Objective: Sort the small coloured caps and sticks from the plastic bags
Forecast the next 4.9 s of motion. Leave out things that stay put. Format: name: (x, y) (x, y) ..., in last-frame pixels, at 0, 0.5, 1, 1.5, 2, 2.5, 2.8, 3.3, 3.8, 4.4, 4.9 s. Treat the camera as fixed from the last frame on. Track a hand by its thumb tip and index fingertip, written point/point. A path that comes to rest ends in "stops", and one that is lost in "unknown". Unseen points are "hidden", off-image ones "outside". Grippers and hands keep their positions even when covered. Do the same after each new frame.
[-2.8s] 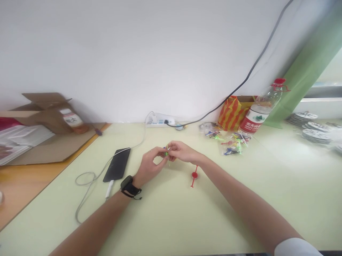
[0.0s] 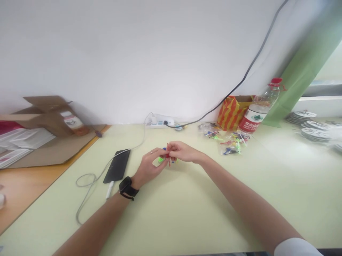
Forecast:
red cap: (168, 155) (168, 163) (167, 159) stops
red stick: (169, 156) (180, 148) (177, 154) stops
clear plastic bag: (217, 136) (217, 136) (217, 136) (217, 136) (217, 136) (217, 136) (217, 136) (217, 136) (214, 135) (201, 154) (202, 147)
left hand: (168, 159)/(170, 156) (169, 164)/(170, 163) (168, 161)/(171, 151) (170, 162)/(171, 148) (160, 159)/(162, 144) (164, 160)/(163, 146) (163, 161)/(164, 146) (165, 158)/(163, 143) (192, 140)/(192, 138) (198, 147)/(197, 144) (200, 149)/(199, 149)
right hand: (169, 156)/(168, 155) (182, 153)/(181, 151) (179, 154)/(173, 151) (175, 155)/(172, 152) (174, 155)/(171, 151) (167, 160)/(168, 151) (173, 152)/(171, 145) (188, 141)/(184, 139) (212, 138)/(217, 140) (204, 149)/(203, 145) (203, 137)/(204, 140)

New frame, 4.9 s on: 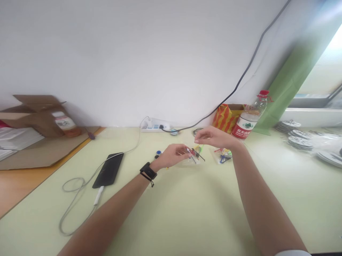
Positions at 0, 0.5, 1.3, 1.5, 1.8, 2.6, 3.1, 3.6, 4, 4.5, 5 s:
clear plastic bag: (194, 153) (197, 145) (199, 142) (193, 141) (200, 134) stops
blue cap: (190, 160) (190, 159) (185, 156) (184, 156) (183, 153) (172, 143) (180, 145) (180, 149) (179, 153) (174, 153) (173, 151)
blue stick: hidden (190, 160) (187, 155) (186, 154) (186, 152) (176, 141) (181, 146) (181, 149) (185, 153) (188, 158) (188, 158)
black stick: (199, 155) (214, 175) stops
left hand: (193, 155)/(193, 154) (196, 165)/(195, 160) (192, 159)/(189, 162) (192, 157)/(187, 162) (191, 155)/(187, 160) (176, 141)/(177, 143) (183, 147)/(182, 144) (182, 151)/(180, 151) (181, 156)/(180, 155) (176, 155)/(176, 154) (175, 153)/(176, 154)
right hand: (196, 143)/(197, 146) (198, 131)/(199, 133) (196, 141)/(198, 134) (191, 147)/(193, 136) (194, 139)/(195, 134) (191, 173)/(190, 168) (181, 146)/(181, 145) (182, 151)/(180, 149) (188, 154)/(184, 152) (203, 167)/(201, 167) (208, 163)/(204, 160)

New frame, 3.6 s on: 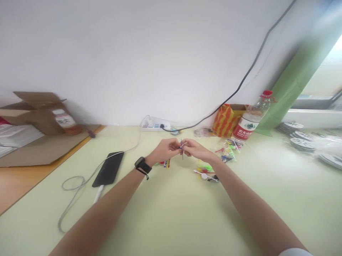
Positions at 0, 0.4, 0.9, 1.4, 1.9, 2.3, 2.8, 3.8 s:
blue cap: (181, 149) (180, 153) (175, 153) (174, 151) (176, 154) stops
blue stick: (182, 149) (186, 153) (189, 158) stops
yellow cap: hidden hidden hidden hidden (199, 157) (189, 142) (184, 142) (180, 155)
yellow stick: hidden hidden hidden hidden (198, 157) (189, 142) (183, 140) (189, 153)
red cap: (198, 168) (198, 168) (198, 168) (198, 168) (201, 167) (187, 162) stops
red stick: (198, 169) (198, 169) (198, 169) (198, 169) (203, 166) (186, 162) stops
left hand: (183, 151)/(181, 151) (182, 156)/(180, 155) (177, 155)/(177, 154) (176, 153)/(176, 153) (177, 147)/(177, 147) (187, 150)/(187, 142) (185, 145)/(186, 143) (182, 158)/(184, 156)
right hand: (183, 151)/(181, 149) (189, 154)/(184, 152) (203, 168)/(202, 167) (209, 164)/(205, 161) (202, 157)/(202, 157) (187, 145)/(191, 145) (185, 144)/(184, 143) (193, 157)/(187, 156)

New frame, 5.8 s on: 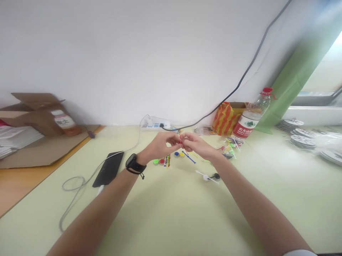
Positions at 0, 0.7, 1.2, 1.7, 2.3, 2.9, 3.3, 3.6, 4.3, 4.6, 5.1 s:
red cap: (182, 141) (178, 150) (175, 156) stops
red stick: (182, 139) (190, 155) (188, 158) stops
white cap: (206, 177) (206, 177) (206, 177) (206, 177) (206, 177) (205, 175) (197, 160) (185, 146) (185, 157) (181, 159) (180, 158)
white stick: (207, 177) (207, 177) (207, 177) (207, 177) (207, 177) (206, 174) (198, 159) (186, 147) (188, 152) (189, 154) hidden
left hand: (182, 146)/(182, 145) (179, 163)/(180, 158) (179, 159)/(179, 156) (165, 148)/(166, 148) (165, 153)/(165, 153) (171, 151)/(171, 148) (177, 158)/(177, 154) (182, 149)/(184, 142) (187, 160)/(187, 159) (183, 161)/(185, 161) (182, 159)/(185, 157)
right hand: (183, 144)/(181, 143) (189, 154)/(189, 151) (185, 157)/(184, 154) (183, 154)/(183, 153) (195, 158)/(197, 158) (207, 178)/(205, 174) (199, 160)/(197, 159) (187, 146)/(187, 145) (193, 149)/(190, 145) (190, 154)/(189, 152) (187, 157)/(183, 153)

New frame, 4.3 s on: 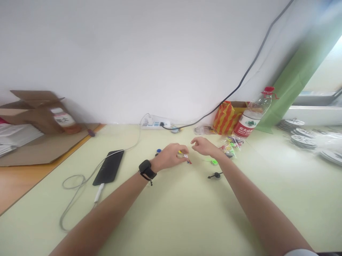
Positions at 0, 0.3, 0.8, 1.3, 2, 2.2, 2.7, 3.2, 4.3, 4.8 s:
green cap: (214, 162) (214, 162) (214, 162) (214, 162) (214, 162) (215, 162) (184, 143) (181, 148) (176, 162) (174, 161)
green stick: (212, 161) (212, 161) (212, 161) (212, 161) (212, 161) (214, 162) (184, 143) (183, 144) (191, 155) (191, 155)
black cap: (217, 175) (217, 175) (217, 175) (217, 175) (217, 175) (217, 175) (217, 175) (217, 175) (217, 173) (208, 159)
black stick: (216, 175) (216, 175) (216, 175) (216, 175) (216, 175) (216, 175) (216, 175) (216, 175) (217, 172) (209, 159)
left hand: (188, 159)/(188, 157) (183, 160)/(186, 160) (182, 158)/(185, 156) (176, 159)/(177, 153) (177, 154)/(177, 147) (175, 152)/(177, 146) (184, 147)/(185, 142) (181, 152)/(180, 151) (176, 165)/(177, 161) (179, 158)/(178, 153)
right hand: (193, 148)/(190, 144) (190, 153)/(189, 150) (188, 156)/(184, 152) (186, 156)/(182, 154) (210, 161)/(209, 156) (218, 164)/(215, 160) (185, 146)/(186, 145) (184, 146)/(182, 145) (217, 176)/(216, 169) (207, 160)/(209, 160)

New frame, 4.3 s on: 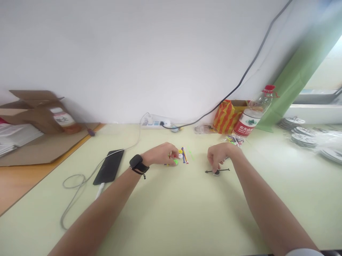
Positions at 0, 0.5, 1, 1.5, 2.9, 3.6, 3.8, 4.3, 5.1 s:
green stick: (191, 154) (191, 154) (191, 154) (191, 154) (189, 157) hidden hidden hidden (183, 157)
black cap: (217, 172) (208, 158) (184, 142) (181, 148) hidden hidden hidden (178, 159) (178, 159)
black stick: (217, 171) (209, 158) (186, 142) (188, 138) (190, 155) (186, 155) stops
left hand: (176, 165)/(177, 160) (179, 157)/(178, 153) (186, 147)/(189, 141) (184, 152)/(181, 151) (182, 160)/(185, 159) (182, 160)/(184, 160) (182, 161)/(184, 160) (173, 153)/(172, 146) (175, 154)/(174, 150)
right hand: (217, 175)/(216, 169) (208, 159)/(209, 159) (187, 143)/(186, 142) (190, 143)/(186, 142) (187, 152)/(186, 151) (185, 154)/(183, 154) (185, 155)/(182, 155) (185, 156)/(183, 154) (203, 139)/(204, 140)

